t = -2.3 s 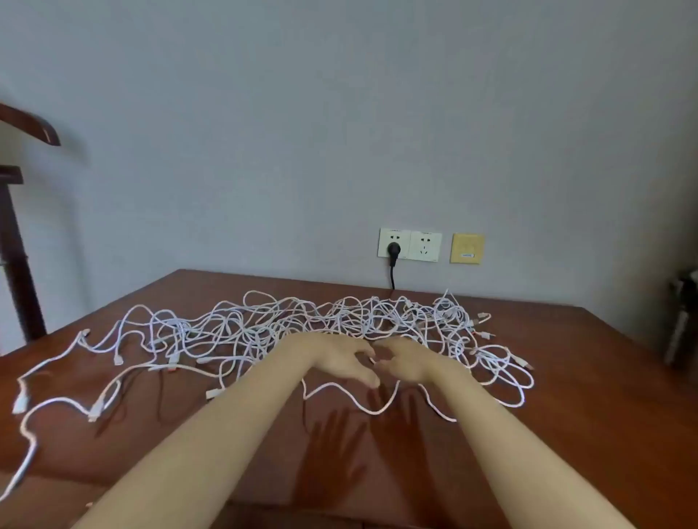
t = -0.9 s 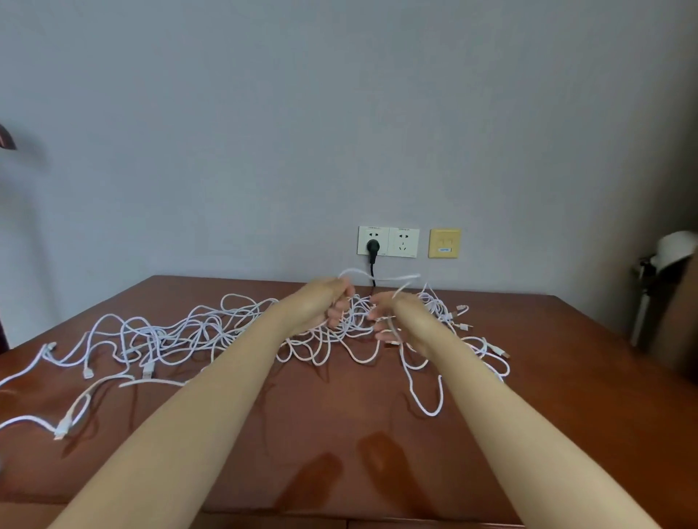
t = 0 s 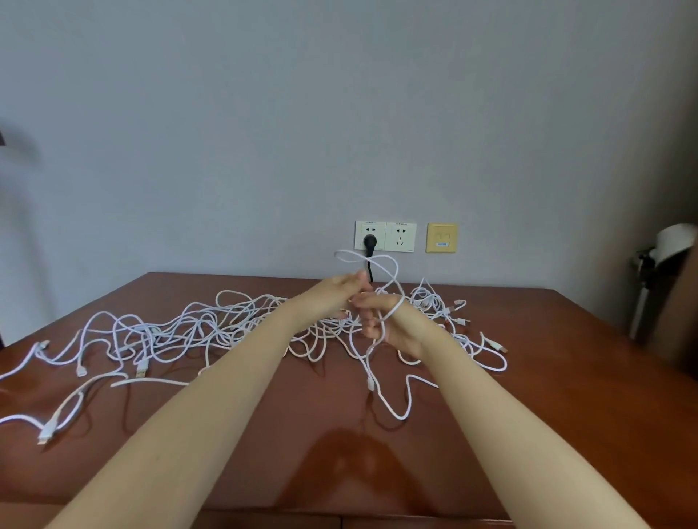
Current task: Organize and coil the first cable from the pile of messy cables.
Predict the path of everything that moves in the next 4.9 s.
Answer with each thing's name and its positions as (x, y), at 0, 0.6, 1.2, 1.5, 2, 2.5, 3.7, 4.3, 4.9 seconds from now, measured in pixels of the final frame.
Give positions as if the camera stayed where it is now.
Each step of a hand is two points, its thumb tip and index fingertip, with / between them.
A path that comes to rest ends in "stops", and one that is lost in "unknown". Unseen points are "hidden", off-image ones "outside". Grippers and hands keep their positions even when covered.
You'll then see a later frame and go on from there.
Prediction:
white USB cable: (380, 300) (354, 320) (351, 321) (348, 329) (343, 338) (343, 347) (364, 337) (348, 328) (349, 323)
left hand: (370, 267)/(376, 290) (361, 307)/(362, 318) (332, 311)/(338, 317) (332, 309)/(343, 308) (333, 307)/(344, 303) (341, 320)/(350, 324) (376, 325)/(369, 345) (342, 305)/(351, 323) (350, 313)/(362, 325)
right hand: (350, 305)/(351, 303) (415, 313)/(431, 300) (362, 329)/(371, 350) (353, 339)/(357, 353) (352, 345)/(358, 348) (347, 351)/(359, 356) (370, 319)/(369, 323) (362, 323)/(365, 332) (359, 332)/(359, 339)

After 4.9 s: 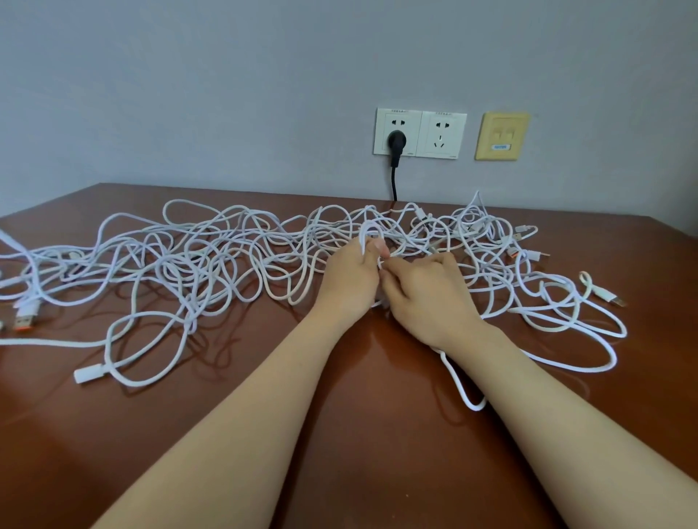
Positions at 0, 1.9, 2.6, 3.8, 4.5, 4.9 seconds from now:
white USB cable: (369, 249) (377, 269) (349, 259) (338, 269) (354, 275) (375, 285)
left hand: (369, 235)/(388, 255) (411, 251)/(403, 279) (347, 225)/(366, 247) (323, 225)/(334, 234) (360, 218)/(372, 265) unknown
right hand: (383, 265)/(381, 277) (385, 257)/(404, 271) (392, 255)/(394, 267) (371, 257)/(374, 278) (343, 290)/(369, 283) (343, 308)/(393, 260)

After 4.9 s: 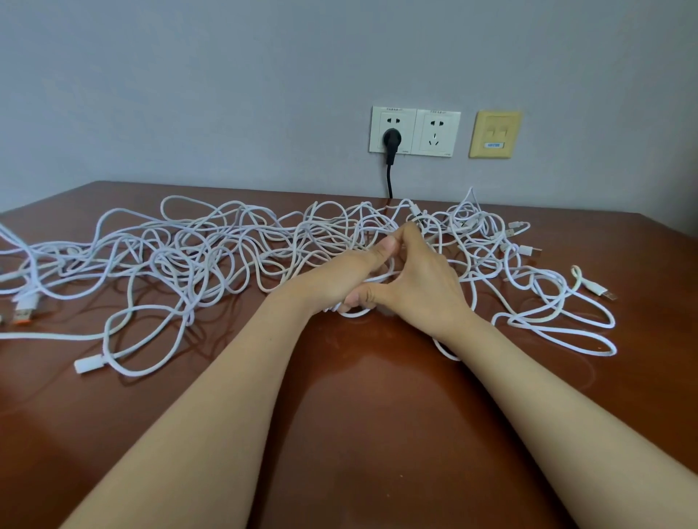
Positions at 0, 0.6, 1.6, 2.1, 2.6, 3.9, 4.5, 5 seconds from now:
white USB cable: (371, 277) (367, 263) (360, 251) (366, 244) (350, 243) (329, 270) (333, 268) (358, 288)
right hand: (339, 300)/(388, 253) (375, 266)/(377, 249) (384, 251)/(383, 246) (395, 235)/(391, 242) (365, 261)/(352, 215) (366, 273)/(346, 262) (341, 268)/(347, 278) (365, 261)/(384, 258)

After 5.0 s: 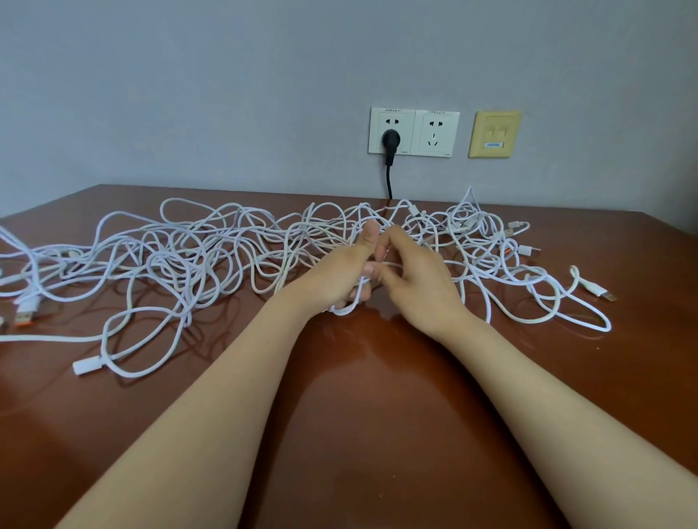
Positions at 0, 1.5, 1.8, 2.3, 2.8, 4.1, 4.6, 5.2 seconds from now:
white USB cable: (354, 289) (361, 270) (365, 263) (343, 253) (350, 251) (331, 263) (322, 271) (332, 274)
left hand: (380, 215)/(373, 274) (400, 264)/(380, 278) (378, 234)/(383, 272) (348, 225)/(361, 252) (354, 226)/(362, 255) (322, 219)/(345, 229) (303, 217)/(321, 229) (331, 214)/(344, 231)
right hand: (362, 262)/(380, 258) (371, 234)/(395, 258) (391, 232)/(390, 253) (372, 245)/(373, 251) (381, 246)/(377, 257) (363, 256)/(348, 229) (384, 266)/(387, 270) (359, 265)/(365, 273)

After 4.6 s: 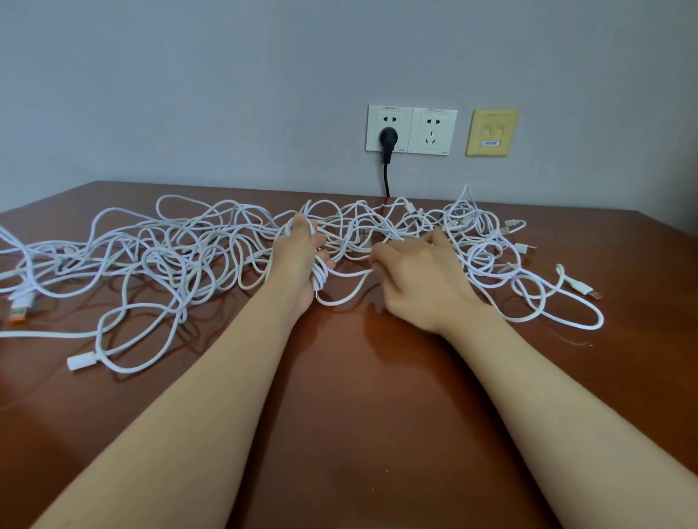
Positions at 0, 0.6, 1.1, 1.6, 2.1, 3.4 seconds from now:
white USB cable: (318, 268) (328, 271) (333, 272) (349, 277) (368, 265) (337, 258)
left hand: (300, 214)/(317, 226) (327, 212)/(340, 228) (331, 202)/(346, 240) (356, 206)/(367, 260) (397, 251)/(385, 272) (339, 216)/(360, 236)
right hand: (380, 263)/(383, 267) (355, 262)/(361, 270) (352, 261)/(350, 269) (342, 266)/(370, 253) (389, 239)/(387, 240) (366, 250)/(365, 256)

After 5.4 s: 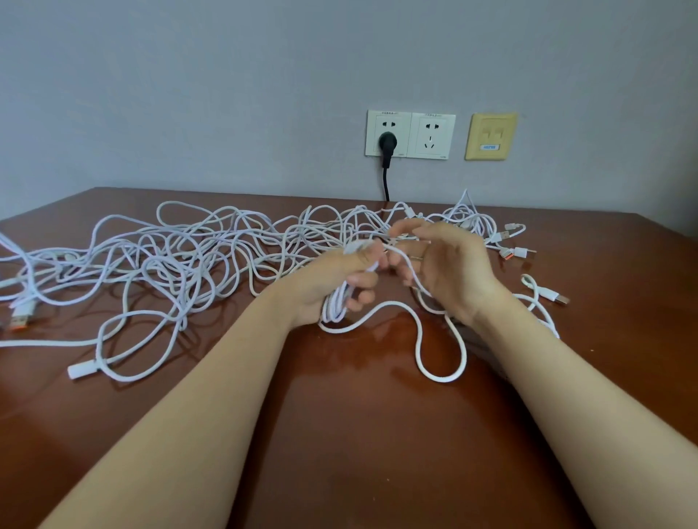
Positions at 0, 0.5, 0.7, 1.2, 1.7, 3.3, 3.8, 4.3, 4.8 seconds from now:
white USB cable: (344, 286) (318, 271) (319, 270) (321, 270) (328, 270) (384, 284) (400, 268) (412, 265) (386, 261)
left hand: (383, 247)/(383, 266) (320, 210)/(333, 224) (316, 206)/(333, 224) (314, 216)/(333, 229) (332, 218)/(345, 234) (401, 271)/(405, 285) (394, 293)/(389, 308) (407, 269)/(397, 275) (370, 269)/(363, 285)
right hand: (402, 244)/(386, 241) (361, 257)/(353, 274) (368, 247)/(353, 264) (358, 271)/(370, 289) (400, 264)/(383, 252) (406, 222)/(419, 261) (409, 232)/(426, 266) (421, 226)/(437, 262) (403, 228)/(396, 236)

